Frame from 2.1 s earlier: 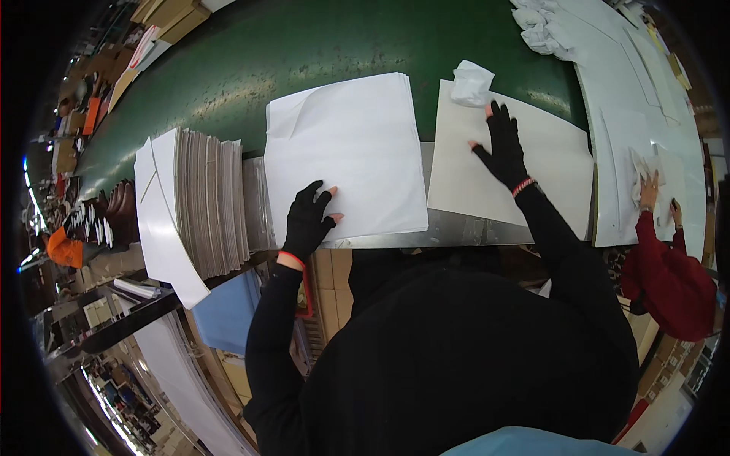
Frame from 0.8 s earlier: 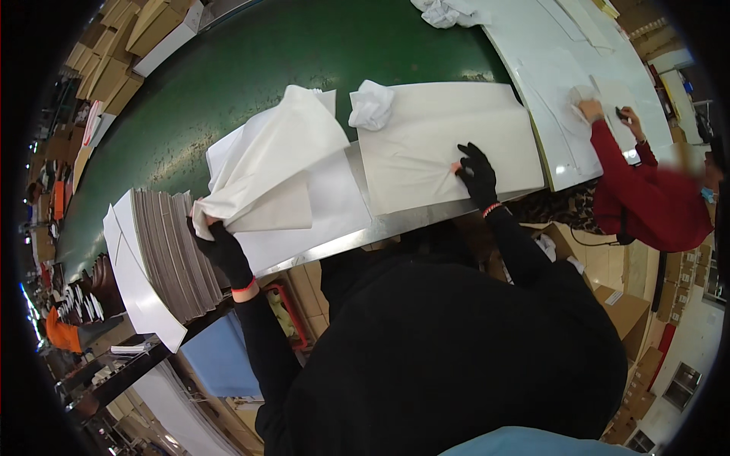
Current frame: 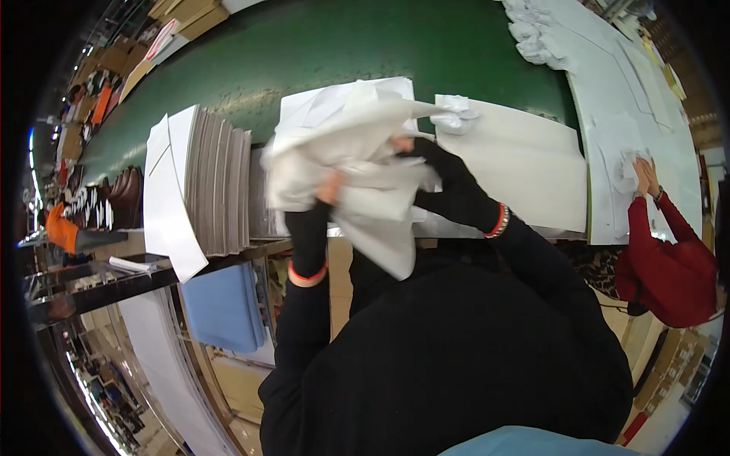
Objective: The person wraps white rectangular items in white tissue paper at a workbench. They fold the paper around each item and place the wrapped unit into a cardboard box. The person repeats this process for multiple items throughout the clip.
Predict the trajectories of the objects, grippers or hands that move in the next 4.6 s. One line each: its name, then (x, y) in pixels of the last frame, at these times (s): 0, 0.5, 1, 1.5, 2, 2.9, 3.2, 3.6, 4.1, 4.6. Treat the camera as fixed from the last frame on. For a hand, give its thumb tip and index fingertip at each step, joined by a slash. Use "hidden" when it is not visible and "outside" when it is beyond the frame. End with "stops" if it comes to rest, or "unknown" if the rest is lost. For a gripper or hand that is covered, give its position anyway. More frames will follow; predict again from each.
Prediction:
cream paper sheet: (336, 171) (333, 149) (336, 129) (358, 157) (366, 161) hidden hidden hidden hidden hidden
cream paper sheet: (382, 182) (339, 154) (344, 144) (354, 173) (373, 162) hidden hidden hidden hidden hidden
white tissue paper sheet: (331, 100) (331, 100) (352, 190) (349, 222) (373, 201) (349, 206) (348, 196) (356, 215) (360, 200) (351, 166)
left hand: (346, 184)/(337, 167) (342, 185)/(334, 154) (335, 142)/(322, 113) (342, 152)/(348, 145) (382, 199)/(371, 162) (355, 184)/(352, 184) (350, 171)/(343, 159) (367, 224)/(361, 204) (359, 204)/(344, 175) (332, 158)/(325, 149)
right hand: (403, 203)/(399, 144) (403, 216)/(391, 195) (420, 204)/(414, 192) (418, 205)/(410, 198) (408, 200)/(411, 196) (386, 223)/(374, 202) (379, 212)/(364, 181) (386, 224)/(375, 192) (358, 182)/(364, 163) (381, 229)/(371, 192)

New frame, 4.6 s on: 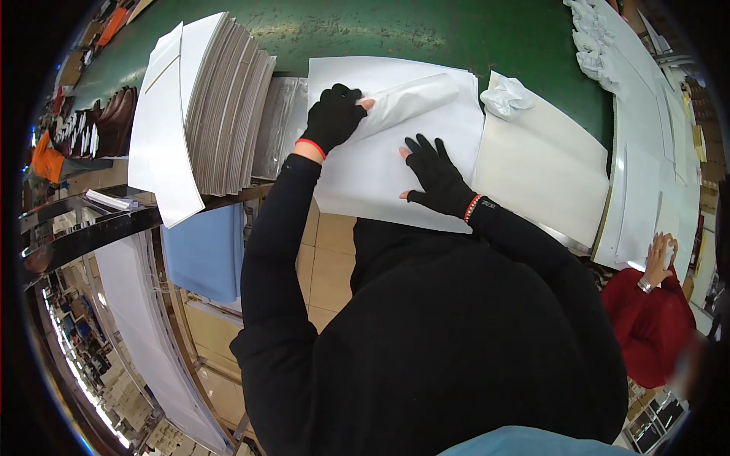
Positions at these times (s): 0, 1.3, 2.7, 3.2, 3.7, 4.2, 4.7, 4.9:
white tissue paper sheet: (394, 120) (450, 188) (458, 190) (467, 186) (460, 189) (462, 239) (471, 148) (499, 163)
left hand: (368, 106)/(359, 94) (472, 217)/(454, 129) (475, 218)/(465, 154) (479, 218)/(469, 145) (467, 197)/(455, 159) (419, 193)/(439, 177) (457, 157)/(433, 126) (490, 178)/(477, 138)
right hand: (405, 195)/(404, 153) (468, 216)/(469, 183) (459, 229)/(468, 148) (465, 224)/(484, 143) (471, 246)/(466, 193) (497, 285)/(478, 256) (533, 161)/(505, 132) (501, 200)/(510, 144)

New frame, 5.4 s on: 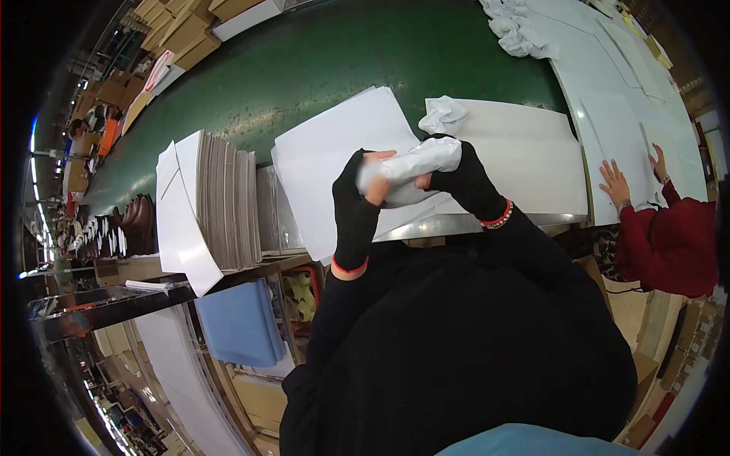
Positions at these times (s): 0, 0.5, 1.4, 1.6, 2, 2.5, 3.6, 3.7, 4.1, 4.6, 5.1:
white tissue paper sheet: (408, 169) (410, 187) hidden hidden hidden hidden hidden hidden hidden hidden hidden
cream paper sheet: (513, 157) (513, 157) (513, 157) (513, 157) (513, 157) (523, 158) (331, 172) (344, 176) (363, 168) (325, 159) (366, 166)
cream paper sheet: hidden hidden hidden hidden hidden hidden (507, 169) (492, 157) (435, 193) (338, 154) (380, 165)
white tissue paper sheet: (331, 154) (331, 154) (331, 154) (331, 154) (331, 154) (331, 154) (331, 154) (331, 154) (331, 154) (331, 154) (365, 208)
left hand: (393, 173)/(390, 162) (387, 155)/(392, 134) (435, 166)/(437, 159) (382, 208)/(365, 175) (343, 227)/(323, 187) (350, 208)/(333, 180) (293, 189)/(275, 170) (307, 186)/(287, 165) (394, 169)/(344, 121) (365, 200)/(355, 167) (342, 159)/(339, 147)
right hand: (417, 188)/(415, 169) (414, 132)/(382, 152) (566, 211)/(580, 197) (506, 185)/(524, 155) (515, 180)/(515, 163) (567, 138)/(569, 136) (506, 176)/(510, 169) (525, 128)/(523, 125) (378, 161)/(359, 148) (410, 207)/(406, 194) (413, 208)/(414, 201)

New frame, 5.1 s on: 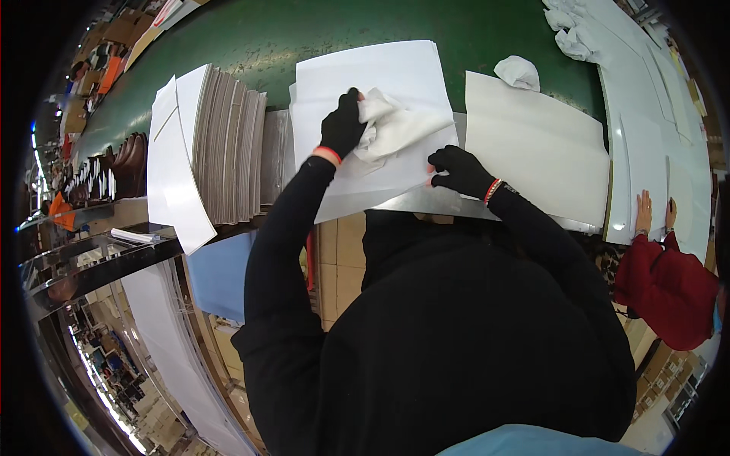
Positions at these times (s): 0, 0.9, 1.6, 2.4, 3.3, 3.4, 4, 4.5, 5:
cream paper sheet: (390, 125) (389, 140) (386, 130) (397, 150) hidden hidden hidden hidden hidden
cream paper sheet: (405, 128) (404, 140) (391, 131) (410, 154) hidden hidden hidden hidden hidden
white tissue paper sheet: (382, 171) (397, 197) (379, 184) (439, 174) (397, 175) (403, 164) (404, 131) (474, 114) (433, 195)
left hand: (364, 114)/(363, 100) (390, 167)/(395, 143) (380, 159)/(372, 165) (389, 194)/(391, 164) (381, 156)/(370, 149) (391, 161)/(377, 135) (376, 127)/(367, 119) (377, 153)/(346, 112) (437, 144)/(412, 101)
right hand: (434, 181)/(436, 173) (437, 199)/(440, 194) (405, 203)/(394, 177) (557, 140)/(601, 133) (413, 175)/(395, 139) (411, 171)/(394, 139) (394, 141)/(391, 136) (459, 146)/(456, 120) (452, 204)/(442, 153)

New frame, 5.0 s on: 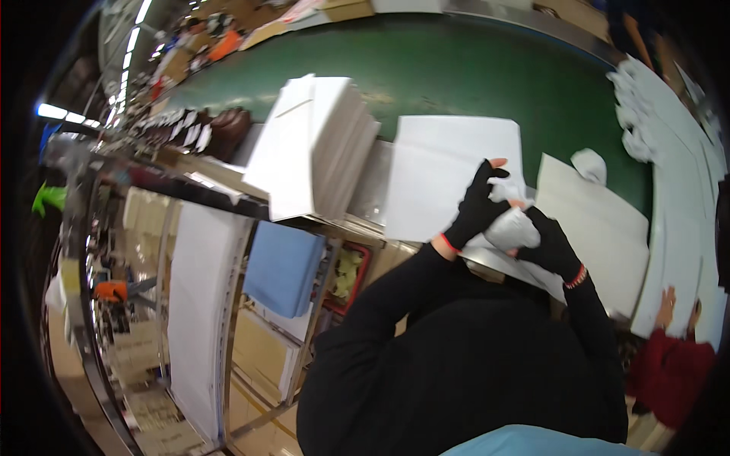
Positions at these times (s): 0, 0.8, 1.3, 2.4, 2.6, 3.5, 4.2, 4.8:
white tissue paper sheet: (511, 222) (536, 267) (528, 229) (546, 252) (550, 258) (541, 238) hidden hidden
left hand: (515, 200)/(505, 162) (518, 238)/(530, 228) (528, 238)/(521, 209) (524, 204)/(523, 220) (544, 212)/(545, 231) (531, 216)/(536, 209) (501, 249)/(506, 244) (509, 244)/(507, 206)
right hand: (513, 253)/(516, 211) (555, 297)/(546, 266) (534, 246)/(535, 223) (548, 270)/(538, 246) (576, 245)/(545, 239) (522, 262)/(538, 217) (596, 315)/(598, 314) (610, 232)/(611, 232)

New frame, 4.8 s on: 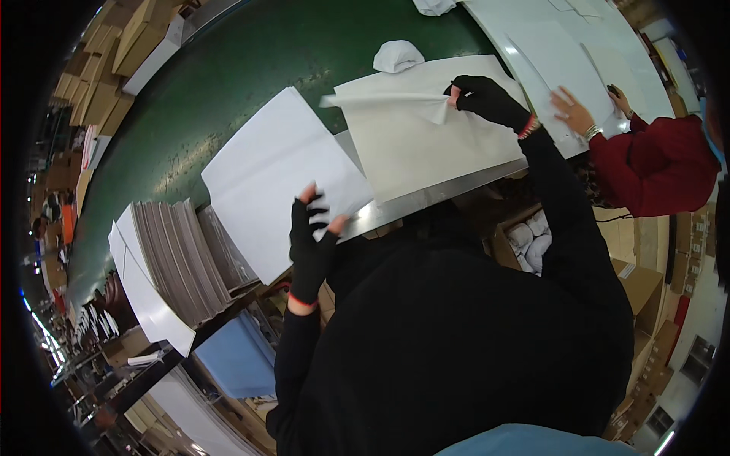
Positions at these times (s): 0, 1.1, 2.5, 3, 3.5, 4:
cream paper sheet: (422, 125) (273, 142) (318, 184) (242, 173) (287, 192) (302, 178)
cream paper sheet: hidden (430, 132) (367, 114) (288, 229) (296, 218) (306, 177)
left hand: (344, 218)/(314, 185) (346, 201)/(288, 157) (244, 198)/(230, 183) (256, 188)/(200, 189) (300, 217)/(264, 187) (294, 205)/(289, 187)
right hand: (452, 103)/(454, 101) (323, 163)/(306, 150) (443, 91)/(441, 90) (311, 180)/(297, 156) (346, 219)/(339, 206) (336, 201)/(335, 197)

